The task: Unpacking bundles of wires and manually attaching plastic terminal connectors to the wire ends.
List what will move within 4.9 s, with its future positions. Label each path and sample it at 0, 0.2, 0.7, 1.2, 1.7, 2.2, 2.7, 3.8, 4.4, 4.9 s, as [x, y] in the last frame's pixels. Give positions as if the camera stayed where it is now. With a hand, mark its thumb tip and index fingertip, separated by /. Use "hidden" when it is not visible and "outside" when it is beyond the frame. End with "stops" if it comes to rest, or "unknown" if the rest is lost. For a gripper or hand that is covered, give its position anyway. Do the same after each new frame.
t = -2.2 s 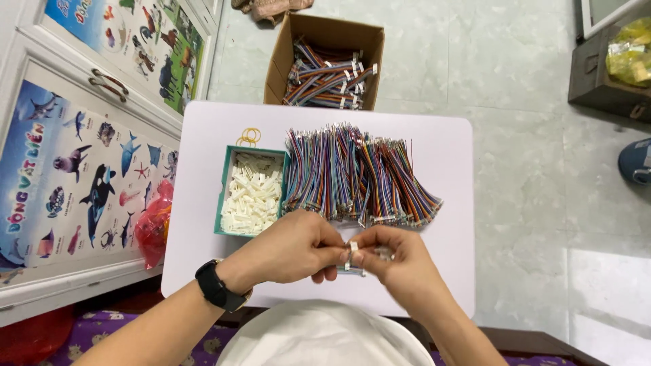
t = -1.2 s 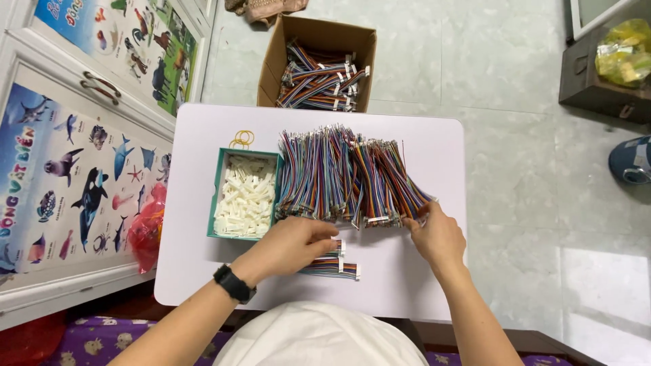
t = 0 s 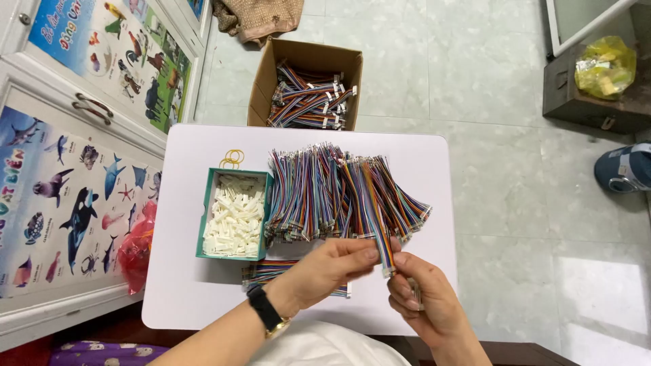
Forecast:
multicolored ribbon cable: [375, 219] [362, 211] [349, 211] [327, 278] [321, 280] [320, 286] [305, 277] [296, 280] [294, 276] [338, 267]
white plastic connector: hidden hidden hidden hidden hidden hidden [366, 249] [359, 263] [354, 261] [349, 265]
left hand: [379, 252]/[396, 250] [362, 242]/[371, 243] [357, 239]/[365, 245] [355, 233]/[362, 243] [357, 243]/[362, 251] [356, 243]/[364, 250] [336, 240]/[347, 247] [344, 270]/[342, 282] [343, 267]/[339, 278] [343, 267]/[338, 284]
right hand: [402, 257]/[397, 272] [387, 256]/[388, 286] [359, 261]/[354, 275] [381, 235]/[362, 243] [375, 223]/[357, 231] [371, 226]/[354, 227] [378, 244]/[362, 232] [369, 260]/[357, 256] [360, 264]/[353, 256] [356, 264]/[351, 260]

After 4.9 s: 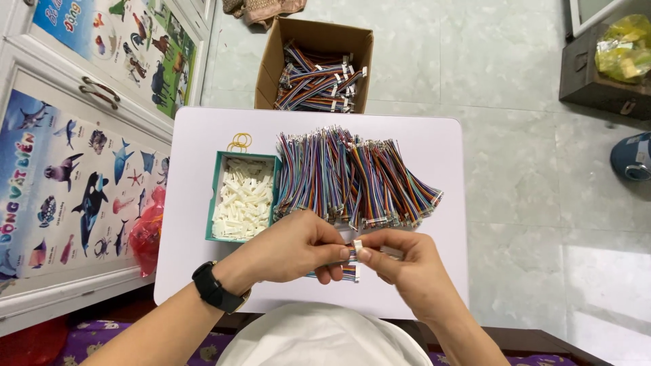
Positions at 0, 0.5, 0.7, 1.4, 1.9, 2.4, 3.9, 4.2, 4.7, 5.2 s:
multicolored ribbon cable: [346, 252] [349, 240] [346, 239] [329, 261] hidden hidden hidden hidden hidden hidden
multicolored ribbon cable: hidden hidden hidden hidden [395, 198] [368, 190] [338, 275] [329, 264] [325, 264] [321, 290]
white plastic connector: [357, 250] [360, 241] [356, 239] [340, 257] hidden hidden hidden hidden hidden hidden
left hand: [351, 252]/[346, 269] [350, 247]/[341, 255] [349, 246]/[341, 258] [341, 245]/[342, 235] [390, 232]/[399, 231] [377, 220]/[386, 227] [374, 233]/[377, 245] [370, 229]/[377, 244] [363, 231]/[372, 240] [360, 269]/[368, 277]
right hand: [364, 249]/[359, 245] [365, 242]/[362, 236] [362, 239]/[358, 235] [421, 213]/[437, 215] [426, 229]/[427, 240] [377, 246]/[372, 253] [391, 212]/[372, 223] [388, 211]/[372, 215] [398, 218]/[378, 213] [383, 242]/[374, 240]

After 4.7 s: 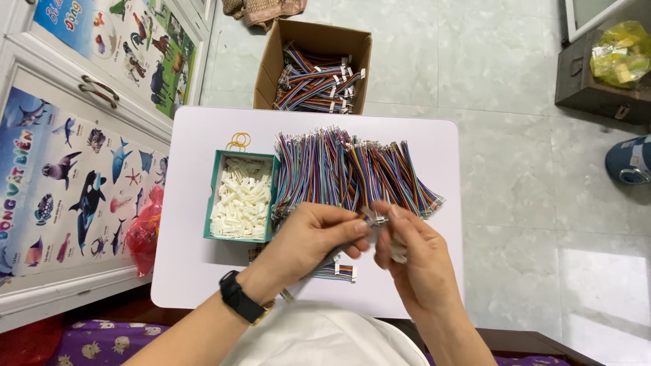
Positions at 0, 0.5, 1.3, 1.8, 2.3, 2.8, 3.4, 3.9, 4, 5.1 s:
multicolored ribbon cable: [323, 260] [319, 287] [299, 269] [299, 268] [296, 267] [299, 265] [298, 265] [338, 255] [348, 250] [334, 252]
white plastic connector: hidden [368, 245] [367, 256] [364, 255] [360, 254] [362, 255] [360, 253] [358, 254] [358, 250] [351, 251]
left hand: [361, 227]/[370, 237] [358, 265]/[366, 274] [350, 262]/[348, 276] [350, 261]/[347, 274] [348, 260]/[345, 272] [349, 262]/[347, 270] [349, 262]/[346, 269] [353, 261]/[346, 271] [352, 261]/[348, 272] [344, 254]/[333, 262]
right hand: [395, 215]/[376, 210] [381, 239]/[372, 238] [375, 253]/[363, 251] [374, 251]/[362, 250] [371, 253]/[361, 248] [370, 257]/[364, 251] [367, 254]/[363, 251] [361, 257]/[359, 253] [363, 255]/[360, 252] [355, 251]/[351, 249]

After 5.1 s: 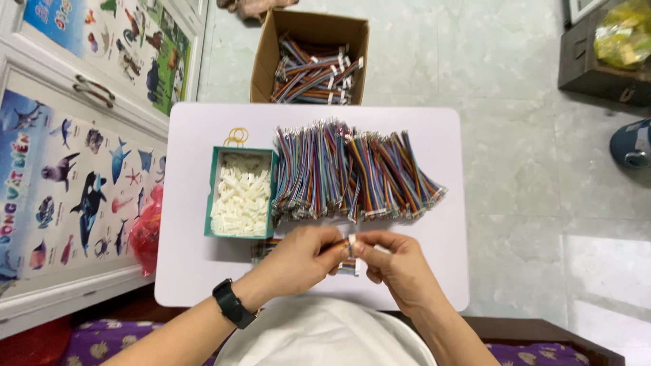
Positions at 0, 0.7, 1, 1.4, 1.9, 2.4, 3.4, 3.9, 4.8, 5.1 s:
multicolored ribbon cable: [334, 246] [280, 287] stops
multicolored ribbon cable: hidden [396, 183] [366, 190] [353, 208] [343, 279] [334, 278] [312, 280] [302, 280] [291, 272] [292, 271]
white plastic connector: [352, 245] [336, 275] stops
left hand: [346, 248]/[335, 256] [373, 240]/[375, 233] [378, 212]/[386, 221] [343, 154]/[360, 157] [380, 240]/[389, 248] [375, 242]/[384, 249] [351, 257]/[359, 265] [351, 262]/[357, 269] [341, 265]/[341, 277] [342, 262]/[340, 275]
right hand: [356, 245]/[353, 243] [416, 225]/[411, 229] [376, 247]/[379, 261] [368, 265]/[359, 265] [395, 204]/[390, 227] [392, 214]/[375, 226] [373, 244]/[364, 237] [368, 256]/[355, 238] [371, 256]/[357, 252] [370, 252]/[355, 250]

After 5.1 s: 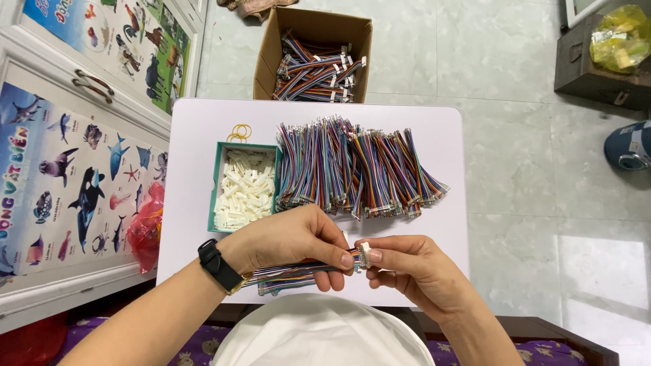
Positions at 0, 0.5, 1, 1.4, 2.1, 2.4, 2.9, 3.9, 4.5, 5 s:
multicolored ribbon cable: [301, 268] [303, 260] [305, 272] [341, 251] [350, 246] [349, 240] [324, 238] [291, 241] [291, 241] hidden
multicolored ribbon cable: hidden hidden hidden hidden hidden hidden hidden [402, 174] [360, 217] [349, 251]
white plastic connector: [364, 254] [364, 252] [360, 249] [361, 243] [365, 243] [362, 240] [343, 235] hidden [347, 236] hidden
left hand: [349, 260]/[347, 273] [349, 256]/[345, 264] [349, 257]/[349, 267] [352, 251]/[347, 263] [350, 254]/[337, 263] [354, 248]/[342, 261] [329, 249]/[331, 240] [391, 217]/[402, 223] [361, 162]/[375, 167] [386, 219]/[390, 228]
right hand: [375, 250]/[361, 248] [371, 252]/[362, 248] [365, 254]/[359, 248] [364, 250]/[359, 244] [366, 249]/[361, 243] [366, 244]/[359, 238] [419, 206]/[421, 212] [397, 227]/[392, 233] [378, 261]/[371, 263] [401, 193]/[383, 201]

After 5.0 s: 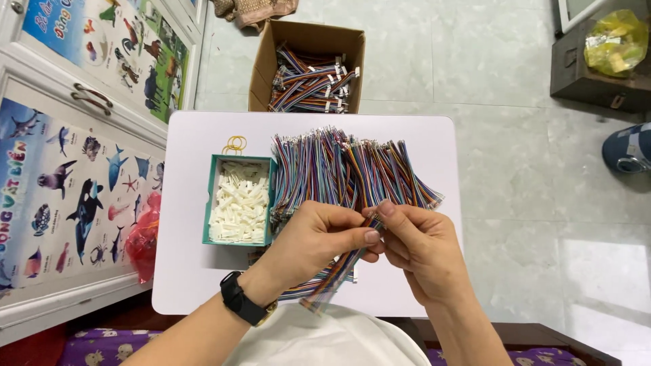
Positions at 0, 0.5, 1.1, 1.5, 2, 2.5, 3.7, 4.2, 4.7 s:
multicolored ribbon cable: [340, 266] [338, 271] [331, 271] [327, 272] [321, 271] [331, 271] [310, 287] [299, 286] [299, 278]
white plastic connector: hidden hidden hidden hidden hidden hidden [350, 252] [363, 266] [363, 263]
left hand: [375, 235]/[380, 243] [367, 238]/[374, 246] [365, 235]/[372, 242] [363, 235]/[369, 242] [363, 236]/[368, 244] [362, 239]/[369, 245] [344, 266]/[353, 269] [345, 274]/[346, 283] [347, 268]/[347, 280]
right hand: [390, 208]/[374, 216] [385, 211]/[372, 225] [392, 209]/[363, 226] [389, 214]/[365, 224] [387, 217]/[364, 225] [389, 215]/[366, 227] [365, 246]/[355, 241] [372, 263]/[358, 259] [374, 259]/[361, 256]

